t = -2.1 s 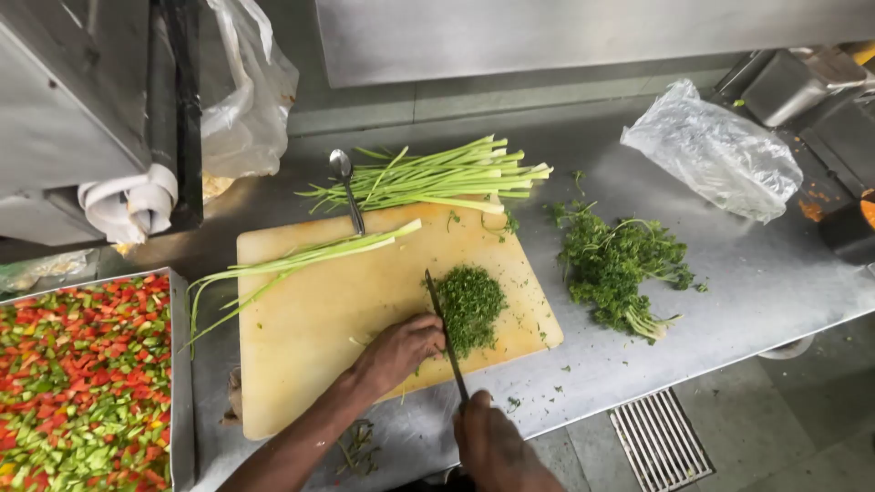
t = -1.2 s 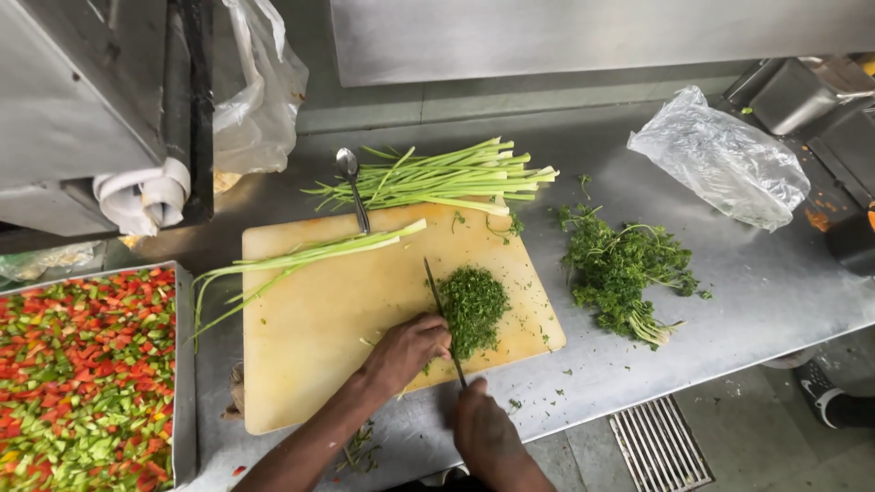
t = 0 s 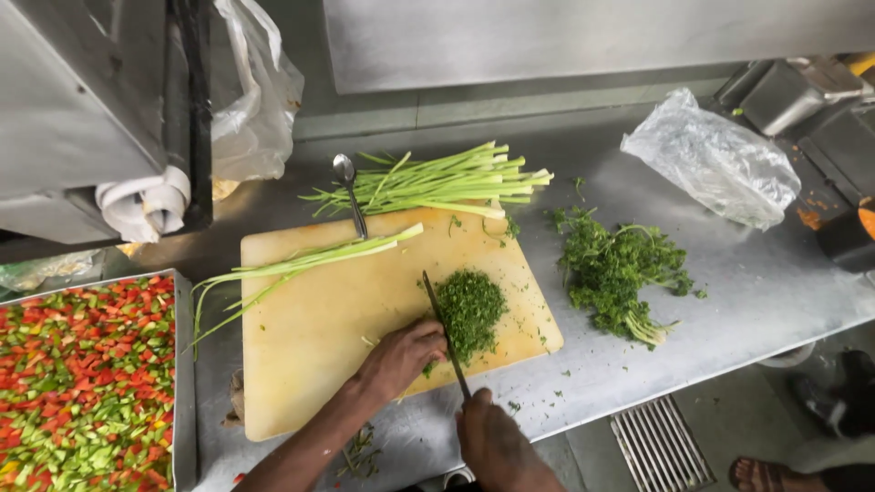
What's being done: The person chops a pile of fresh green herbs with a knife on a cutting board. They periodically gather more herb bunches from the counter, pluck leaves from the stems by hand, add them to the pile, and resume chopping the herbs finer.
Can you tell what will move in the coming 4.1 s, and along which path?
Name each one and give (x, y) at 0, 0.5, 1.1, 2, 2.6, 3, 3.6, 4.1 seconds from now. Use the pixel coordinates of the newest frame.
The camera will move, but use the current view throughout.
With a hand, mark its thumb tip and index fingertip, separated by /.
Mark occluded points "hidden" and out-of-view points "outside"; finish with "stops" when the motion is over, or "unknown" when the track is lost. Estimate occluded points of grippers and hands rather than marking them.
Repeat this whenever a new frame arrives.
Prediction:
small bundle of herb stems: (431, 365) (440, 356) hidden hidden hidden (415, 323) (419, 325) hidden
right hand: (460, 420)/(484, 394) (464, 420)/(490, 391) (460, 406)/(481, 381) (459, 425)/(480, 399) (458, 395)/(480, 370) (461, 418)/(486, 387) (461, 398)/(480, 372) (460, 415)/(473, 390)

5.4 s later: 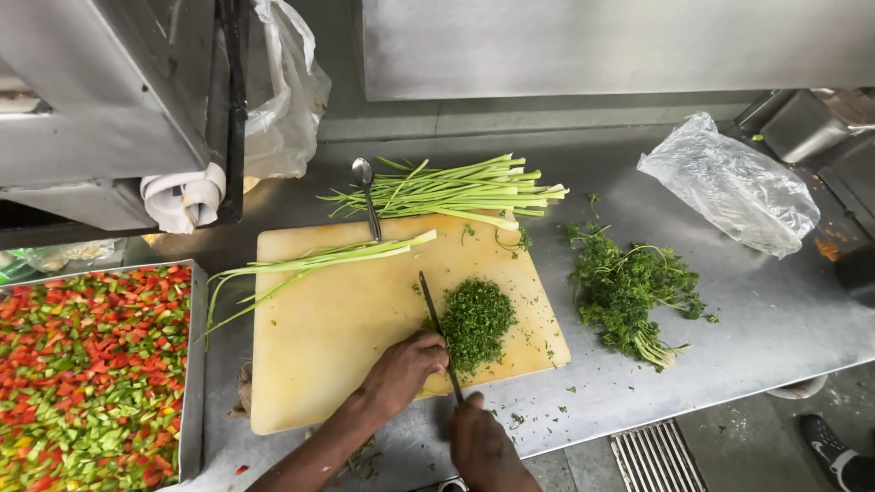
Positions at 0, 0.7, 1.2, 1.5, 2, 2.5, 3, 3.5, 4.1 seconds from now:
small bundle of herb stems: hidden hidden (425, 329) (428, 330) (427, 328) (427, 328) (423, 327) (426, 361) hidden
left hand: (439, 367)/(440, 369) (444, 375)/(439, 369) (436, 368)/(435, 367) (435, 368)/(437, 369) (443, 368)/(440, 366) (434, 366)/(436, 367) (433, 370)/(436, 369) (416, 358)/(433, 347) (397, 380)/(411, 369)
right hand: (469, 422)/(482, 399) (462, 419)/(482, 397) (459, 417)/(483, 390) (460, 422)/(478, 405) (472, 415)/(496, 387) (459, 420)/(479, 396) (461, 413)/(476, 397) (467, 416)/(481, 404) (474, 429)/(468, 403)

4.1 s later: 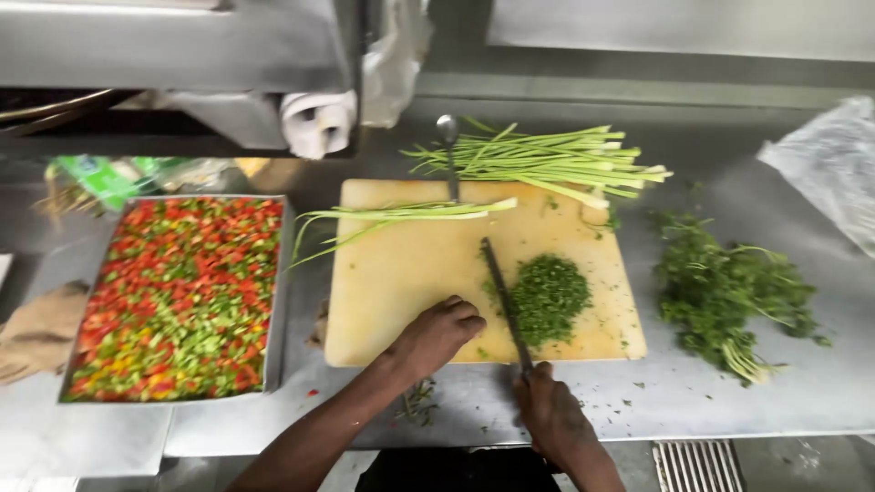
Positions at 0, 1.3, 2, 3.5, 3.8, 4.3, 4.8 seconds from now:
black-handled kitchen knife: (515, 332) (553, 327) (566, 328) (553, 313) (607, 328) (623, 321) (603, 323)
pile of chopped herbs: (550, 298) (550, 298) (550, 298) (550, 298) (569, 291) (567, 288) (550, 276)
left hand: (461, 338)/(476, 330) (465, 305)/(465, 290) (481, 299)/(488, 277) (512, 322)/(510, 293) (575, 330)/(548, 255) (534, 284)/(546, 269) (565, 322)/(600, 323)
right hand: (529, 399)/(527, 373) (544, 373)/(550, 383) (560, 379)/(565, 390) (549, 391)/(557, 369) (585, 374)/(599, 383) (608, 360)/(631, 366) (600, 374)/(613, 368)

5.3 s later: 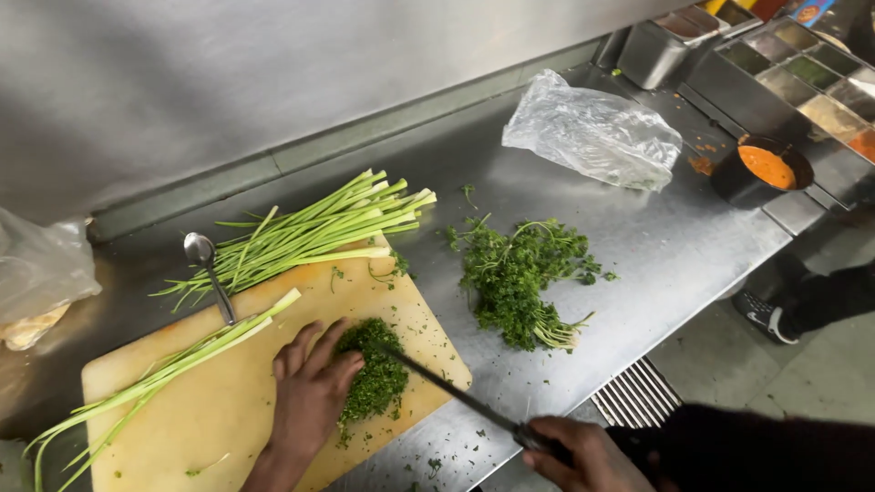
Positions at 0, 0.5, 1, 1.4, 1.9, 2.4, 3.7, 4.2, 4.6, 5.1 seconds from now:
black-handled kitchen knife: (479, 406) (432, 356) stops
leafy bunch of herbs: (514, 292) (514, 292) (527, 296) (505, 311) (464, 251) (461, 271) (492, 284) (508, 282) (517, 281) (581, 294)
left hand: (362, 376)/(362, 365) (357, 385)/(347, 377) (410, 397)/(395, 365) (524, 306)/(508, 314) (471, 226)/(458, 219) (469, 265)/(439, 258) (493, 284)/(479, 269) (484, 258)/(483, 260) (484, 258)/(497, 269) (428, 243)/(423, 229)
right hand: (527, 458)/(525, 433) (488, 356)/(522, 320) (540, 312)/(546, 324) (505, 327)/(496, 329) (507, 338)/(519, 344) (529, 294)/(521, 287) (522, 291)/(525, 287) (527, 295)/(523, 283) (527, 278)/(520, 281) (594, 277)/(580, 280)

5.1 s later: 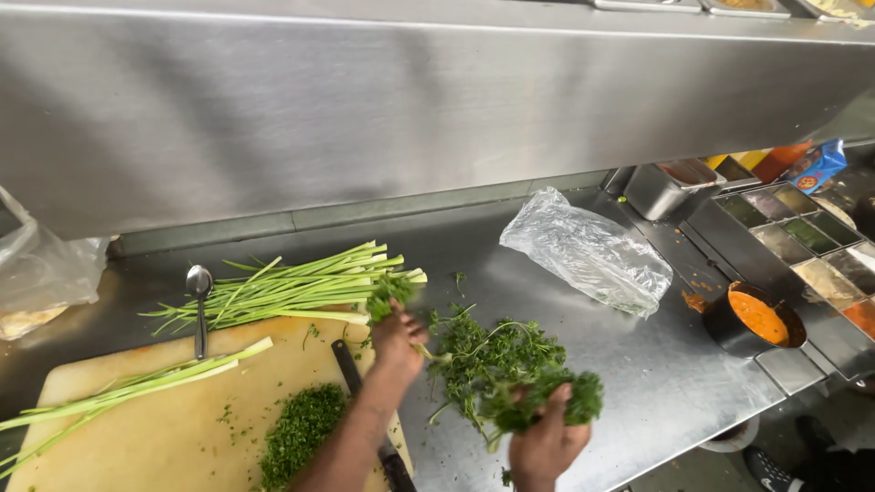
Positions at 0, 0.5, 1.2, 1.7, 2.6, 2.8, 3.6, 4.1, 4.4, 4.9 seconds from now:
leafy bunch of herbs: (540, 399) (494, 355) (477, 348) (460, 352) (461, 345) (462, 350) (485, 367) (507, 390) (512, 381) (591, 383)
left hand: (411, 314)/(409, 300) (509, 380)/(477, 333) (487, 345)/(491, 350) (461, 328)/(461, 352) (456, 327)/(460, 351) (462, 341)/(471, 352) (481, 390)/(473, 366) (504, 421)/(480, 346) (494, 402)/(486, 384) (489, 394)/(473, 399)
right hand: (558, 384)/(544, 384) (514, 362)/(507, 364) (466, 388)/(487, 362) (468, 400)/(463, 406) (464, 394)/(464, 391) (481, 390)/(476, 400) (489, 424)/(518, 369) (489, 369)/(498, 372) (521, 349)/(529, 353) (615, 350)/(627, 358)

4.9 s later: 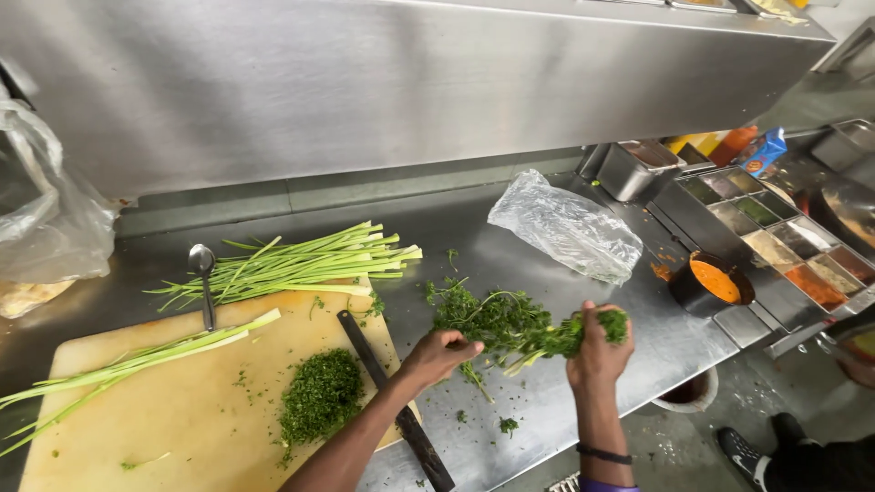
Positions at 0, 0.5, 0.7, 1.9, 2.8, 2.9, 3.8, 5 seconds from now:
black-handled kitchen knife: (394, 400) (394, 400) (394, 400) (394, 400) (394, 400) (394, 400) (394, 400) (298, 444)
leafy bunch of herbs: (571, 335) (448, 343) (324, 364) (250, 437) (227, 458) (230, 456) (242, 453) (254, 457)
left hand: (481, 351)/(465, 360) (472, 390)/(459, 293) (339, 385)/(333, 324) (259, 447)/(263, 407) (266, 439)/(255, 428) (269, 443)/(256, 431) (276, 448)/(266, 435) (288, 447)/(278, 441)
right hand: (591, 306)/(602, 312) (463, 317)/(451, 316) (348, 336)/(331, 330) (258, 434)/(255, 426) (274, 428)/(270, 438) (285, 427)/(279, 438) (325, 417)/(311, 409) outside/(347, 477)

